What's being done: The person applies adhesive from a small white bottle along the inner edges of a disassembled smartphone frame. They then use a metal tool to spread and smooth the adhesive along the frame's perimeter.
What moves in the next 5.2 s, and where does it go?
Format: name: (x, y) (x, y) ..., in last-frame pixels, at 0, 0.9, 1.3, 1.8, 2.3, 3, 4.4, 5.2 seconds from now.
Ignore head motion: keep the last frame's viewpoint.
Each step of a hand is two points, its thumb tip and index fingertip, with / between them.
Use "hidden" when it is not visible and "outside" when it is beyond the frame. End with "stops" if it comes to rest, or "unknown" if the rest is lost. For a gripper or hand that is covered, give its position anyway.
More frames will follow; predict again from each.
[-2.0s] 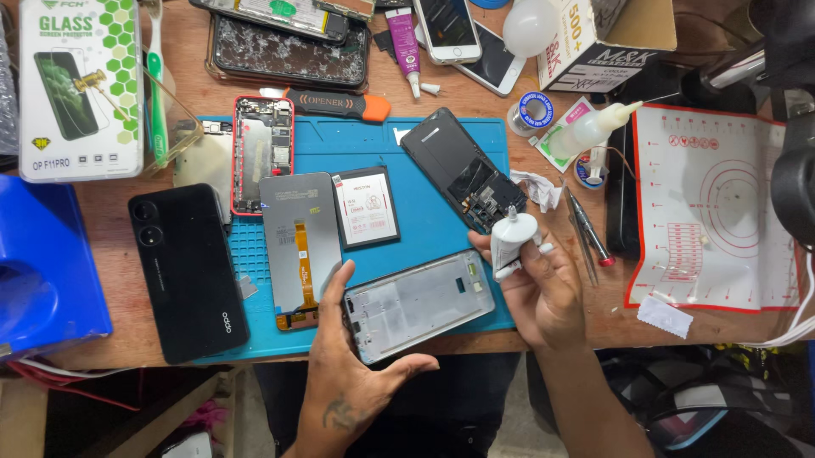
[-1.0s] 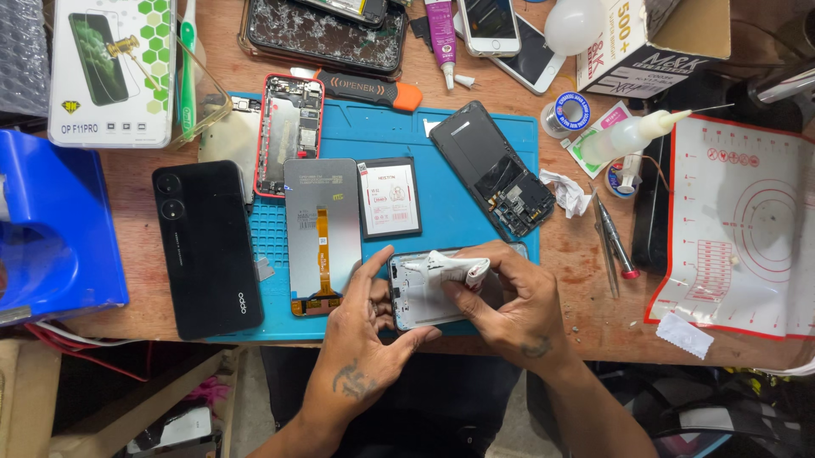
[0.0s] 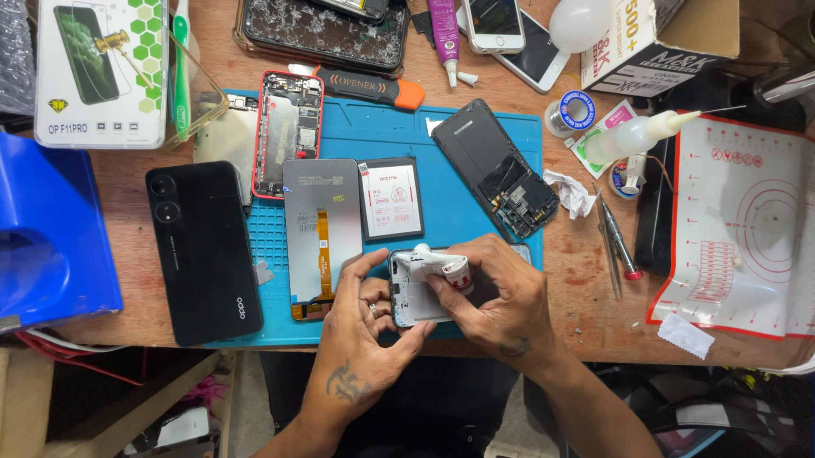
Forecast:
white adhesive tube: (442, 265) (439, 265) (441, 266) (460, 257) (487, 250) (469, 259) (451, 268) (454, 269)
left hand: (431, 328)/(387, 251) (431, 328)/(387, 249) (430, 327)/(387, 251) (433, 330)/(386, 246) (440, 338)/(396, 236) (438, 334)/(400, 243) stops
right hand: (432, 280)/(444, 258) (430, 279)/(442, 257) (431, 280)/(443, 258) (449, 278)/(460, 252) (481, 270)/(493, 245) (461, 279)/(473, 249) (439, 285)/(451, 259) (443, 285)/(454, 261)

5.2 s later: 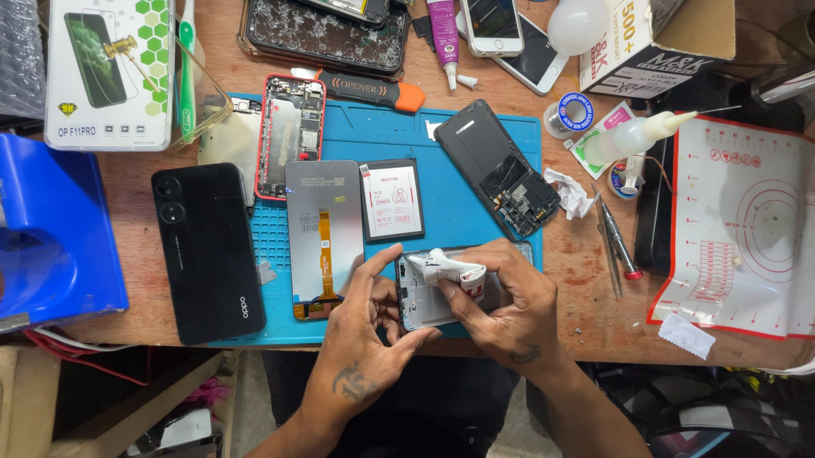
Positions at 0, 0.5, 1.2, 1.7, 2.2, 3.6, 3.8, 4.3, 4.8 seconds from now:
white adhesive tube: (453, 270) (454, 270) (454, 270) (454, 270) (457, 270) (461, 270) (463, 270) (469, 269) (474, 268)
right hand: (443, 285)/(454, 262) (444, 287)/(455, 263) (444, 286)/(455, 263) (444, 286)/(455, 263) (445, 286)/(456, 263) (451, 285)/(462, 263) (451, 286)/(464, 264) (457, 285)/(469, 262) (464, 284)/(476, 261)

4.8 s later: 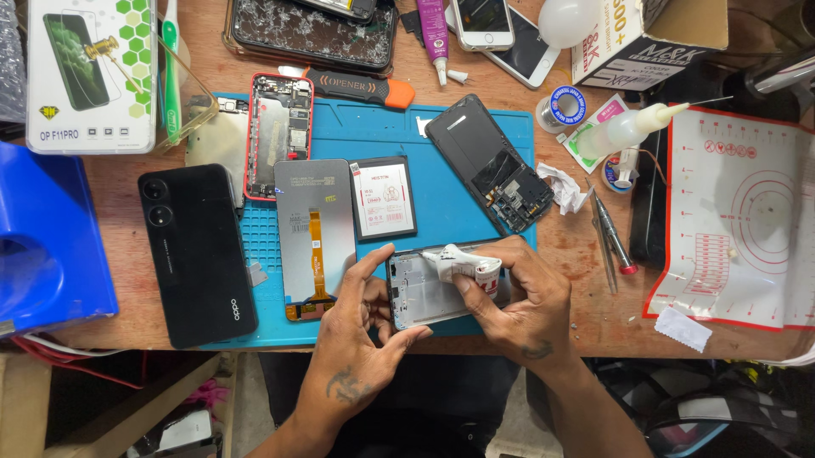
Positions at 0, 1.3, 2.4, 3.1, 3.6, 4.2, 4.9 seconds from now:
white adhesive tube: (467, 265) (476, 265) (493, 264) (507, 263) (513, 263) (522, 262) (532, 261)
right hand: (457, 281)/(469, 257) (466, 280)/(478, 257) (484, 280)/(497, 257) (497, 279)/(508, 257) (505, 276)/(517, 256) (513, 276)/(526, 258) (523, 273)/(536, 257)

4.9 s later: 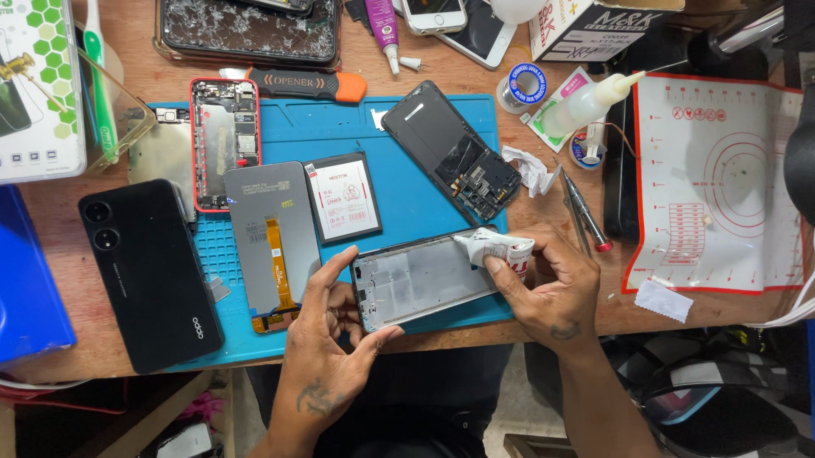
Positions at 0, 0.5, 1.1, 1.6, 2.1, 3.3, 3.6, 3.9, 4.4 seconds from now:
white adhesive tube: (498, 248) (507, 247) (517, 245) (524, 243) (533, 241) (532, 297) (586, 267) (545, 267) (575, 258)
right hand: (490, 261)/(502, 243) (499, 259)/(512, 243) (509, 256)/(522, 241) (515, 254)/(529, 238) (523, 254)/(536, 238) (565, 297)/(529, 283) (610, 276)/(572, 254) (562, 289)/(542, 260) (590, 277)/(563, 251)

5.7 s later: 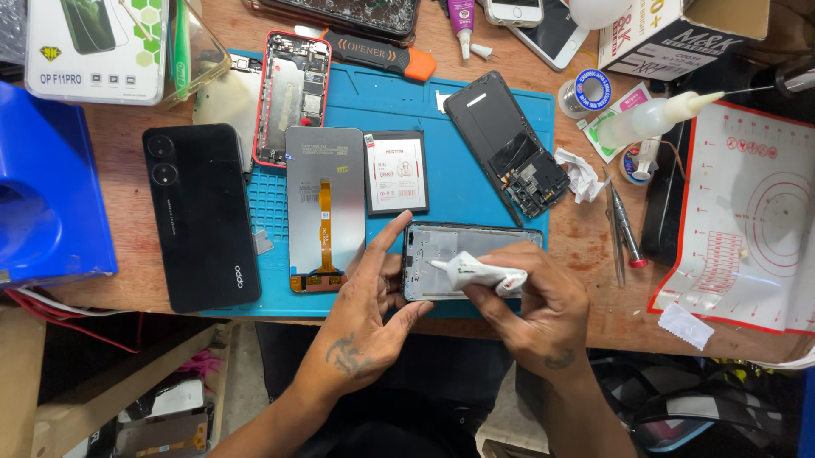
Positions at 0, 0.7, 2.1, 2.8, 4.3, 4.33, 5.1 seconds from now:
white adhesive tube: (483, 274) (460, 246) (458, 249) (457, 253) (457, 260) stops
right hand: (469, 291)/(482, 262) (443, 263)/(457, 234) (444, 266)/(455, 239) (444, 268)/(455, 242) (446, 277)/(456, 252) stops

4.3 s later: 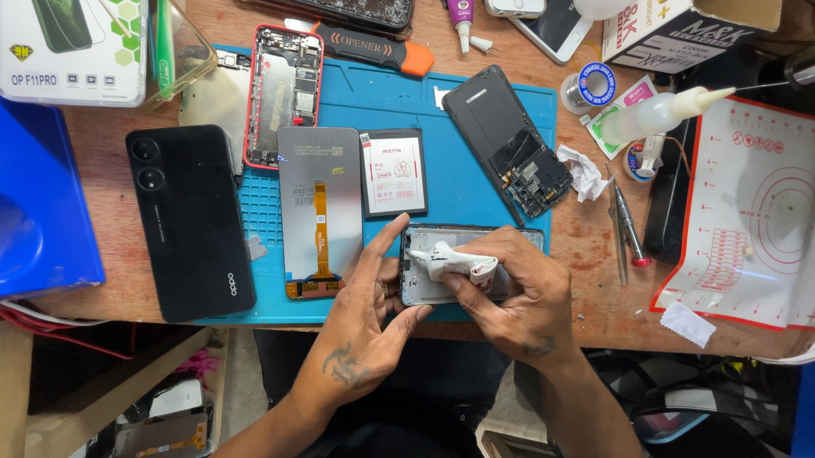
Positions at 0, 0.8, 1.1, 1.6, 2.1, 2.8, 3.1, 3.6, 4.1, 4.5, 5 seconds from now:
white adhesive tube: (460, 267) (459, 268) (462, 269) (467, 273) (468, 274) (463, 268) (466, 271) (466, 279) (459, 282) (459, 284) (458, 289)
right hand: (446, 281)/(457, 254) (447, 287)/(458, 257) (450, 286)/(460, 259) (455, 290)/(463, 263) (454, 291)/(464, 264) (452, 283)/(462, 258) (452, 287)/(463, 262) (455, 299)/(464, 270) (448, 301)/(457, 272) (449, 302)/(458, 275) (448, 306)/(457, 282)

